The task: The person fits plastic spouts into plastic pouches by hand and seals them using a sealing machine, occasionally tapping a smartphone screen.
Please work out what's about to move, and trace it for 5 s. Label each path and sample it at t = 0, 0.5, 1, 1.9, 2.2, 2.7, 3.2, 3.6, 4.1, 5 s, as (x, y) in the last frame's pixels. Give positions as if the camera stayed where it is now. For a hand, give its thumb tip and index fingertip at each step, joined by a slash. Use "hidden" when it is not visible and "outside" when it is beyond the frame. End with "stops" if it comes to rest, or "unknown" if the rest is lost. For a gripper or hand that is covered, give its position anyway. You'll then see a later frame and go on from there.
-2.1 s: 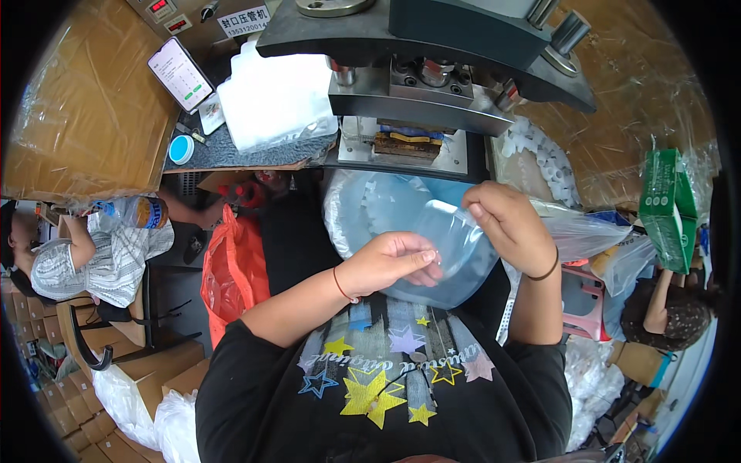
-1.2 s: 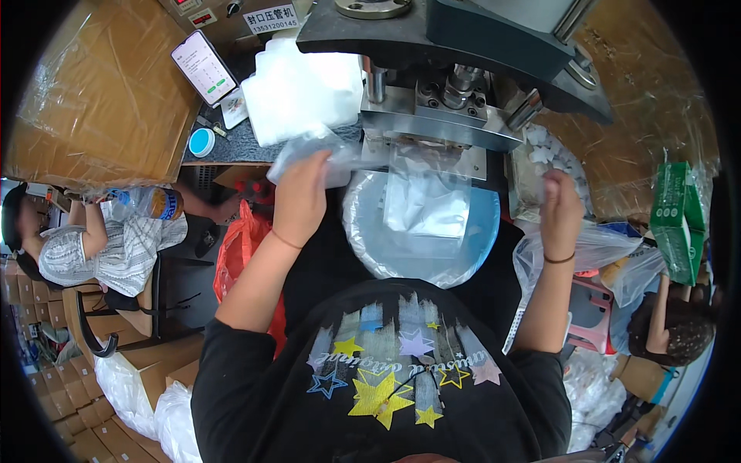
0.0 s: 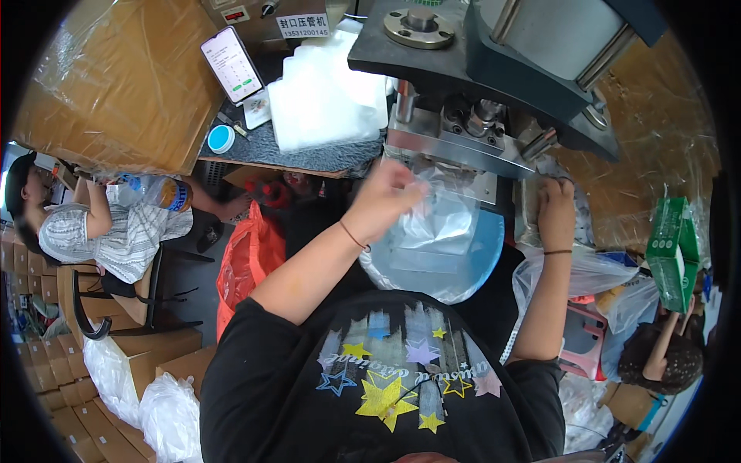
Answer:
clear plastic pouch: (440, 211) (431, 223) hidden hidden hidden hidden hidden hidden hidden hidden
clear plastic pouch: hidden (387, 182) (461, 271) (437, 214) hidden hidden hidden hidden hidden hidden
clear plastic pouch: hidden hidden hidden (339, 158) (417, 200) (466, 258) (453, 258) (436, 226) (436, 226) hidden
clear plastic pouch: hidden hidden hidden hidden hidden hidden hidden hidden (389, 184) (442, 217)
white plastic spout: hidden hidden hidden (556, 190) (475, 225) (489, 224) (478, 210) hidden hidden hidden
left hand: (417, 183)/(410, 173) (366, 198)/(369, 192) (447, 261)/(453, 263) (354, 170)/(355, 150) (383, 209)/(386, 208) (445, 254)/(446, 259) (443, 259)/(451, 252) (401, 174)/(395, 155) (369, 198)/(371, 194) (437, 219)/(441, 209)
right hand: (545, 192)/(547, 183) (502, 224)/(501, 214) (496, 225)/(493, 221) (552, 202)/(555, 195) (482, 225)/(484, 214) (496, 223)/(491, 220) (544, 200)/(545, 185) (538, 204)/(546, 193) (498, 217)/(502, 216) (536, 201)/(539, 187)

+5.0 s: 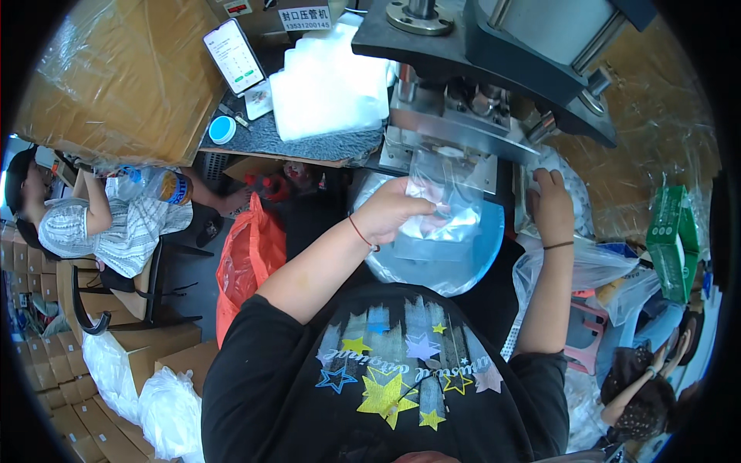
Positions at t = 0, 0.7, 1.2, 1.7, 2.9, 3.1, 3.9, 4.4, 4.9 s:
clear plastic pouch: (442, 206) (439, 224) hidden hidden hidden hidden hidden hidden hidden
clear plastic pouch: hidden (406, 181) (469, 239) (479, 246) (438, 210) (438, 210) hidden hidden hidden
clear plastic pouch: hidden hidden hidden hidden hidden (337, 156) (456, 252) (438, 207) hidden
white plastic spout: hidden hidden hidden hidden hidden (561, 184) (485, 212) (472, 187) (458, 164)
left hand: (437, 208)/(441, 199) (373, 191)/(376, 187) (441, 241)/(444, 246) (451, 254)/(454, 259) (360, 138)/(348, 112) (359, 175)/(357, 160) (444, 257)/(451, 250) (368, 137)/(354, 114) (379, 187)/(383, 191)
right hand: (535, 193)/(538, 178) (507, 212)/(517, 209) (514, 200)/(506, 201) (517, 199)/(511, 203) (548, 198)/(545, 185) (566, 193)/(565, 178) (526, 196)/(521, 183) (543, 193)/(545, 178) (481, 209)/(479, 196)

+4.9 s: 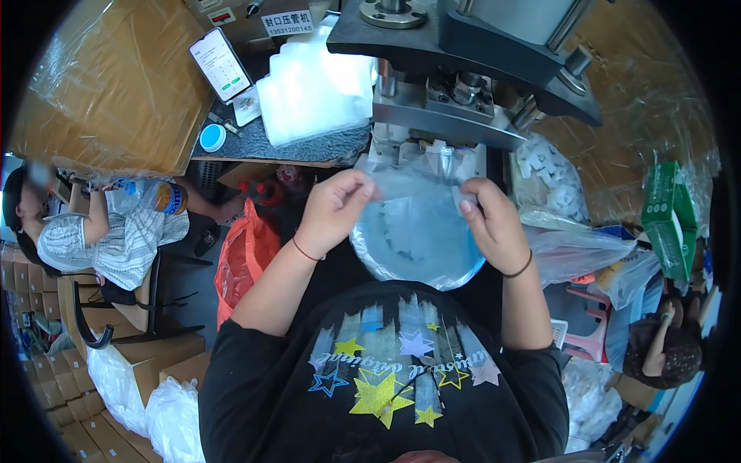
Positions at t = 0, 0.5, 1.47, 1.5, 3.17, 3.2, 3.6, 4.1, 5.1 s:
clear plastic pouch: (408, 197) (448, 230) (450, 249) (449, 250) hidden hidden hidden hidden hidden
clear plastic pouch: hidden hidden hidden hidden (418, 208) (430, 205) (452, 226) (437, 206) hidden
white plastic spout: (465, 199) (481, 195) (478, 207) (478, 209) hidden hidden hidden hidden hidden
white plastic spout: hidden hidden hidden hidden (482, 191) (488, 189) (473, 191) (446, 159) hidden
left hand: (368, 185)/(373, 189) (419, 226)/(424, 225) (445, 243)/(451, 244) (445, 244)/(450, 245) (378, 197)/(383, 199) (390, 204)/(393, 207) (432, 236)/(432, 238) (430, 217)/(437, 215) (407, 214)/(408, 212)
right hand: (472, 201)/(469, 188) (492, 195)/(492, 188) (483, 209)/(478, 202) (482, 211)/(478, 204) (471, 193)/(477, 185) (470, 190)/(475, 182) (475, 193)/(480, 186) (528, 183)/(525, 167) (463, 197)/(467, 188)

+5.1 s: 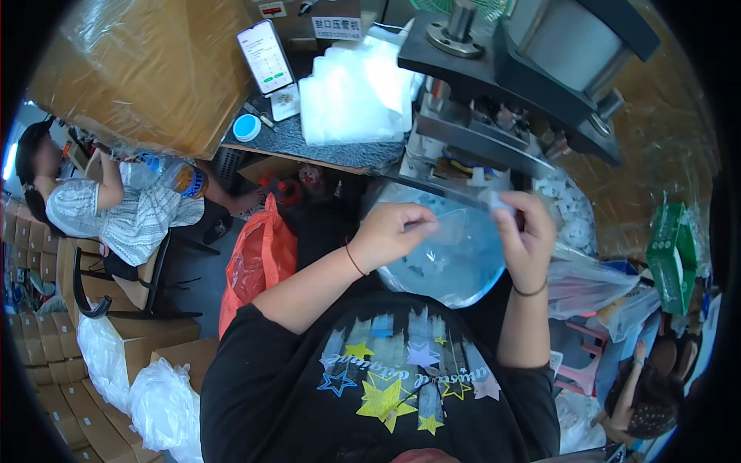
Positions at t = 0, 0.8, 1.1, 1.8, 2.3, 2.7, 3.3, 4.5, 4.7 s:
clear plastic pouch: hidden hidden hidden (436, 214) (466, 267) (458, 218) (448, 220) hidden hidden
clear plastic pouch: hidden hidden hidden hidden hidden hidden (355, 166) (461, 273) (455, 253)
white plastic spout: hidden hidden hidden (527, 222) (496, 236) (471, 173) hidden hidden hidden
white plastic spout: hidden hidden hidden hidden hidden hidden hidden (497, 240) (479, 200)
left hand: (429, 228)/(429, 227) (444, 197)/(445, 193) (372, 164)/(374, 134) (415, 217)/(420, 214) (455, 264)/(459, 271) (449, 228)/(455, 224) (368, 175)/(368, 158) (461, 279)/(466, 285) (453, 253)/(462, 251)
right hand: (485, 217)/(490, 209) (543, 209)/(547, 189) (541, 206)/(544, 187) (530, 227)/(540, 217) (502, 229)/(506, 231) (551, 208)/(554, 190) (564, 202)/(569, 199) (503, 241)/(495, 228) (545, 210)/(548, 195)

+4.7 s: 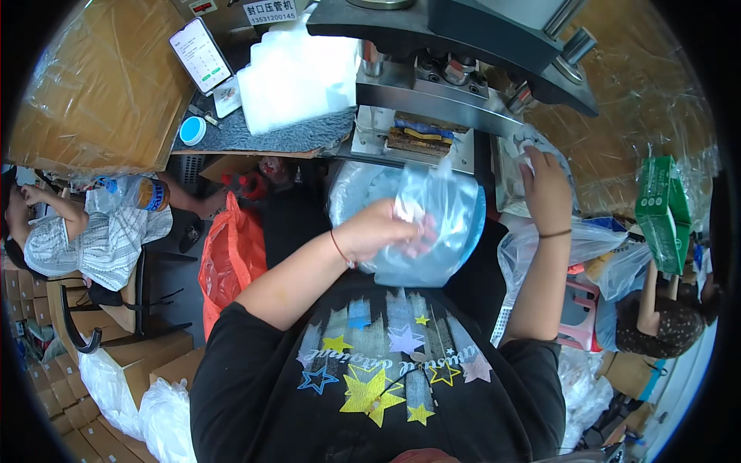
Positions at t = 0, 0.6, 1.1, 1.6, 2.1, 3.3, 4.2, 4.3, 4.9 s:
clear plastic pouch: (426, 227) (416, 190) hidden hidden hidden hidden hidden hidden hidden
clear plastic pouch: hidden (315, 135) (425, 219) (429, 193) (416, 194) hidden hidden hidden hidden
clear plastic pouch: hidden hidden hidden hidden hidden hidden (409, 201) (422, 211) (415, 191)
white plastic spout: hidden (543, 172) (439, 175) (439, 147) hidden hidden hidden hidden hidden
white plastic spout: hidden hidden hidden hidden (520, 190) (427, 133) (437, 144) hidden hidden
white plastic spout: hidden hidden hidden hidden hidden hidden (460, 168) (433, 166) (424, 135)
left hand: (423, 228)/(433, 224) (338, 154)/(332, 124) (406, 221)/(403, 223) (421, 207)/(430, 202) (333, 145)/(324, 113) (417, 189)/(426, 187) (380, 198)/(380, 194) (396, 207)/(399, 211) (410, 180)/(415, 173)
right hand: (519, 172)/(521, 157) (543, 171)/(548, 160) (456, 180)/(456, 172) (524, 174)/(525, 159) (524, 193)/(527, 182) (516, 167)/(517, 146) (456, 173)/(455, 160) (448, 170)/(447, 159) (519, 179)/(522, 162)

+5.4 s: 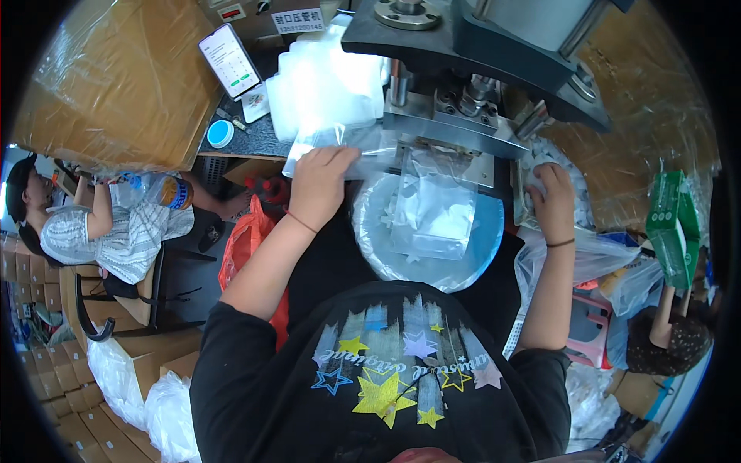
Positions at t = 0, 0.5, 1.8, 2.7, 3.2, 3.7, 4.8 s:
clear plastic pouch: (342, 150) (446, 223) (439, 211) hidden hidden hidden hidden
white plastic spout: (536, 183) (491, 198) hidden hidden hidden hidden hidden
left hand: (349, 172)/(352, 147) (422, 226)/(421, 224) (349, 144)/(328, 107) (291, 114)/(267, 104) (278, 94)/(253, 88) (282, 110)/(260, 102) (272, 100)/(249, 95)
right hand: (535, 184)/(541, 171) (494, 194)/(493, 184) (542, 187)/(549, 176) (547, 184)/(555, 176) stops

